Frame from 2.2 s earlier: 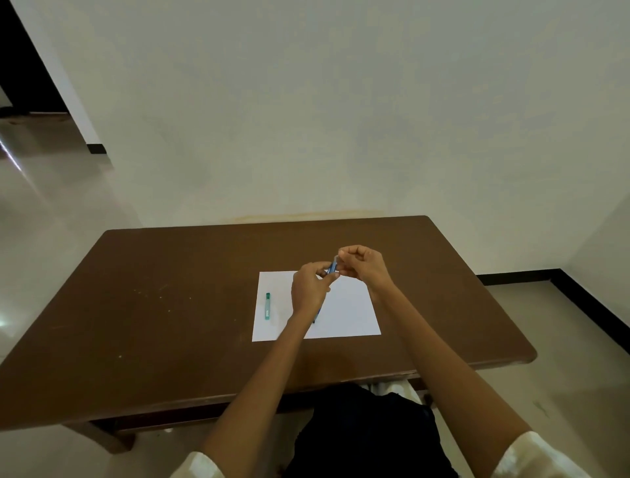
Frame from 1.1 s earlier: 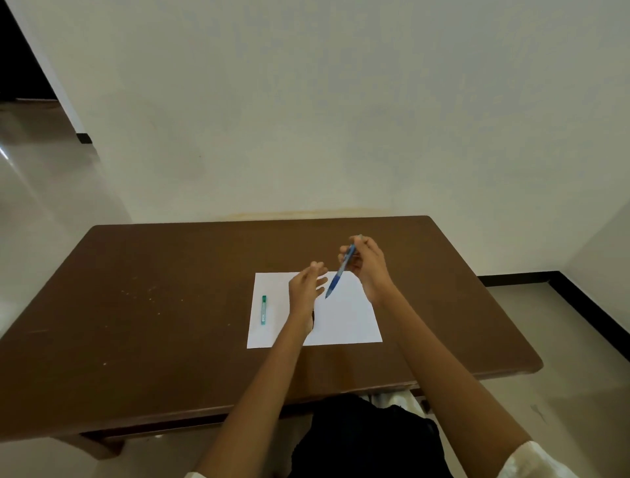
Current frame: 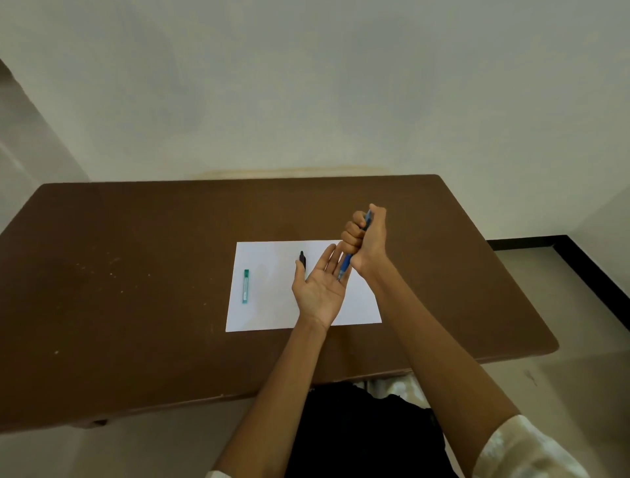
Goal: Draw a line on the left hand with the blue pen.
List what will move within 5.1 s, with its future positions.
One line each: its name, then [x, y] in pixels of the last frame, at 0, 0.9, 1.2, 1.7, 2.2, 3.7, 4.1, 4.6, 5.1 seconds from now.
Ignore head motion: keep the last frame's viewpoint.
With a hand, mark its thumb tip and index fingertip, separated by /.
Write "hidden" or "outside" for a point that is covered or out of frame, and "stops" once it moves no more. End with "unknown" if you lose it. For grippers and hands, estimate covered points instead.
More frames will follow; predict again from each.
right hand: [367, 208]/[364, 230] [362, 222]/[359, 240] [363, 224]/[360, 242] [364, 225]/[361, 243] [363, 222]/[360, 241] [367, 217]/[361, 239] [366, 219]/[361, 240] [368, 218]/[362, 240] [377, 220]/[369, 239]

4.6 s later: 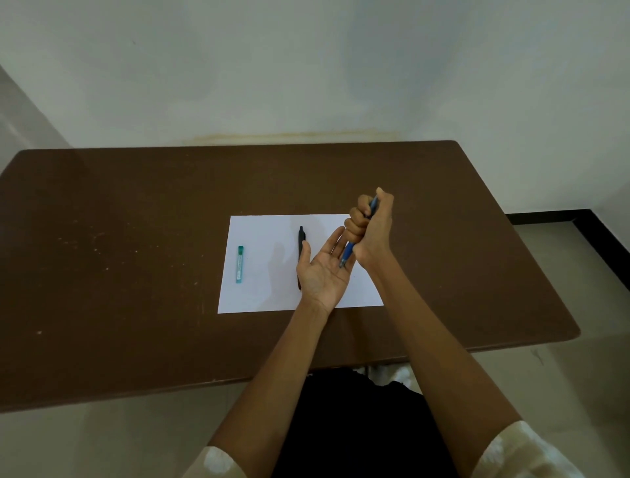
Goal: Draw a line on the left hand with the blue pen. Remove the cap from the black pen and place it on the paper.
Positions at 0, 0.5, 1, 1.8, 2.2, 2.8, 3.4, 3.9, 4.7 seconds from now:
blue mechanical pencil: [359, 232] [370, 226] [375, 232] [370, 235] [367, 236] [361, 222] [369, 212] [353, 222] [339, 244]
left hand: [307, 240]/[339, 233] [308, 237]/[341, 233] [309, 234]/[342, 226] [307, 234]/[339, 224] [306, 236]/[337, 224] [302, 236]/[334, 225] [300, 230]/[335, 220] [304, 225]/[327, 221] [327, 224]/[337, 234]
right hand: [376, 191]/[368, 217] [386, 193]/[376, 216] [387, 212]/[380, 224] [379, 214]/[373, 228] [376, 214]/[369, 230] [371, 205]/[357, 203] [377, 186]/[363, 206] [351, 207]/[337, 209] [338, 230]/[340, 232]

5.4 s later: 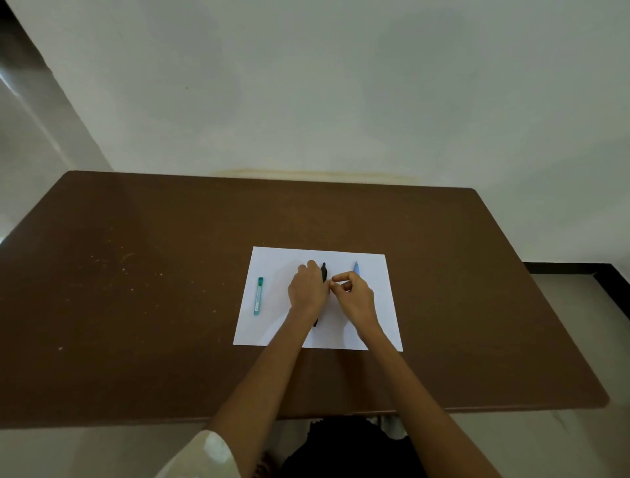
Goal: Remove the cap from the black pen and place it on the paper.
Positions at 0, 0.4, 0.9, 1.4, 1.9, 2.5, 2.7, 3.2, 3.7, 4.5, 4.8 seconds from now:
black mechanical pencil: [323, 279] [317, 284] [309, 282] [286, 268] [257, 287] [263, 292] [271, 299] [276, 300] [273, 301] [295, 304] [295, 305]
green translucent lead tube: [258, 298] [258, 298] [258, 298] [258, 298] [258, 298] [258, 298] [258, 298] [258, 298] [258, 298] [257, 287] [256, 283]
small black cap: [324, 264] [327, 267] [326, 265] hidden hidden [306, 260] stops
tiny grey eraser plug: hidden hidden hidden hidden hidden hidden hidden [338, 254] [324, 259] stops
left hand: [327, 274]/[315, 269] [325, 273]/[313, 273] [318, 280]/[311, 271] [301, 261]/[307, 272] [291, 263]/[300, 265] [296, 270]/[305, 272] [305, 273]/[314, 279] [305, 277]/[315, 281] [300, 277]/[310, 279] [271, 278]/[252, 270] [261, 277]/[252, 279]
right hand: [333, 280]/[335, 278] [334, 277]/[334, 276] [332, 268]/[337, 263] [305, 251]/[305, 260] [305, 256]/[306, 257] [312, 256]/[308, 262] [311, 268]/[308, 273] [330, 255]/[332, 261] [326, 273]/[326, 276] [313, 292]/[322, 293] [316, 287]/[326, 291]

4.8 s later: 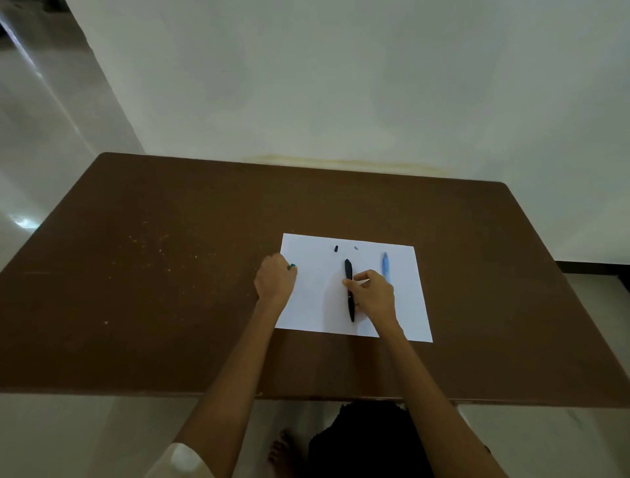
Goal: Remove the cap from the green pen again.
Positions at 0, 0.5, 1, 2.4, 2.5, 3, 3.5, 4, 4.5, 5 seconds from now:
black mechanical pencil: [349, 291] [335, 289] stops
green translucent lead tube: [288, 269] [294, 271] [281, 268] [313, 274] [311, 273] [331, 271] [346, 269] [344, 270] [301, 250] [273, 251]
left hand: [293, 263]/[283, 265] [312, 269]/[308, 263] [294, 266]/[289, 259] [275, 269]/[303, 256] [278, 268]/[303, 254] [301, 282]/[305, 257] [317, 290]/[319, 255] [306, 283]/[311, 254] [300, 251]/[304, 238] [273, 245]/[272, 240]
right hand: [347, 275]/[356, 279] [313, 262]/[310, 268] [300, 257]/[304, 260] [312, 266]/[309, 269] [311, 266]/[308, 268] [330, 264]/[322, 266] [345, 262]/[337, 263] [344, 263]/[334, 263] [306, 244]/[296, 248] [291, 264]/[294, 258]

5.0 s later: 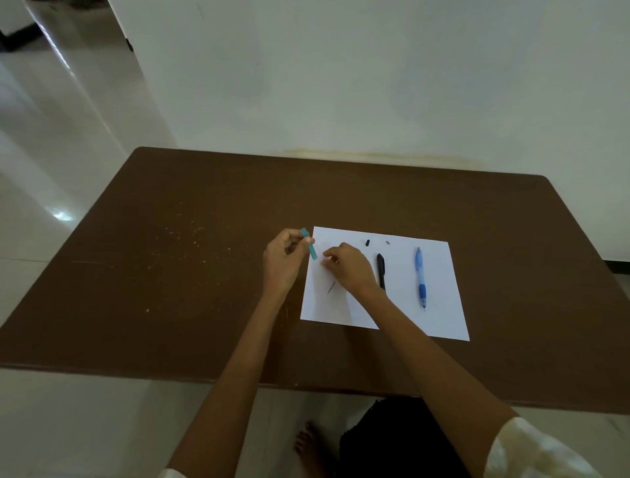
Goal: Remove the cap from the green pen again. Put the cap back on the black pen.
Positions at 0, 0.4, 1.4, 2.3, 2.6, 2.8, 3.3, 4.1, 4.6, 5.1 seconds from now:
black mechanical pencil: [381, 281] [381, 281] [381, 281] [381, 281] [381, 281] [381, 281] [381, 281] [381, 281] [394, 288] [431, 263]
green translucent lead tube: [309, 244] [316, 254] [331, 254] [322, 256] [330, 264] stops
left hand: [308, 238]/[307, 233] [319, 249]/[319, 244] [328, 255]/[328, 249] [326, 289]/[332, 275] [330, 288]/[335, 278] [331, 289]/[335, 277] [330, 289]/[329, 274] [348, 279]/[350, 271] [357, 270]/[356, 268] [370, 264]/[369, 260]
right hand: [324, 257]/[326, 251] [333, 245]/[335, 244] [337, 239]/[334, 239] [327, 242]/[326, 245] [340, 243]/[340, 242] [357, 264]/[354, 263] [337, 277]/[338, 280] [348, 270]/[344, 278] [376, 264]/[389, 264] [419, 243]/[411, 233]

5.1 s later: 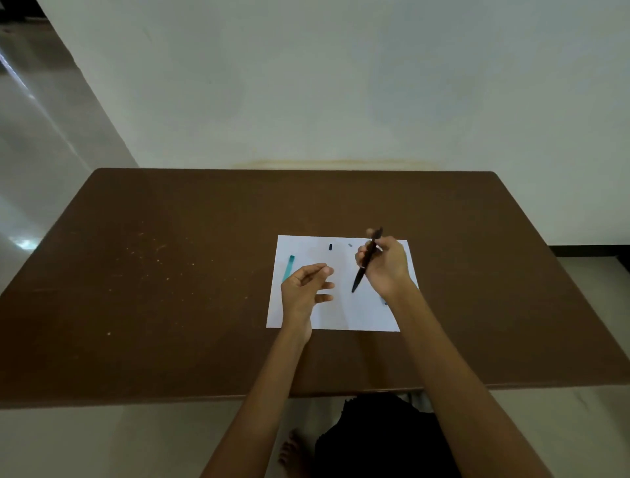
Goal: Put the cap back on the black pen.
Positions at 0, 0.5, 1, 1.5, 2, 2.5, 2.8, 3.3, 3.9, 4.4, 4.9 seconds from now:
black mechanical pencil: [366, 260] [373, 256] [370, 245] [365, 235] [361, 236] [359, 238] [353, 242] [340, 233] [314, 243] [319, 231] [324, 231]
tiny grey eraser plug: [350, 245] [350, 245] hidden hidden hidden hidden hidden hidden [350, 242] [325, 229] hidden
left hand: [327, 267]/[326, 263] [332, 244]/[335, 241] [354, 209]/[360, 203] [354, 218]/[361, 215] [350, 218]/[357, 214] [352, 225]/[360, 216] [349, 230]/[357, 216] [334, 222]/[334, 213] [318, 230]/[315, 225] [324, 234]/[320, 225] [328, 235]/[325, 227]
right hand: [374, 243]/[365, 234] [388, 215]/[382, 239] [369, 223]/[360, 240] [360, 223]/[355, 225] [357, 226]/[350, 230] [355, 227]/[347, 230] [348, 234]/[342, 233] [349, 208]/[334, 224] [357, 242]/[354, 246] [333, 223]/[329, 220] [333, 225]/[328, 223]

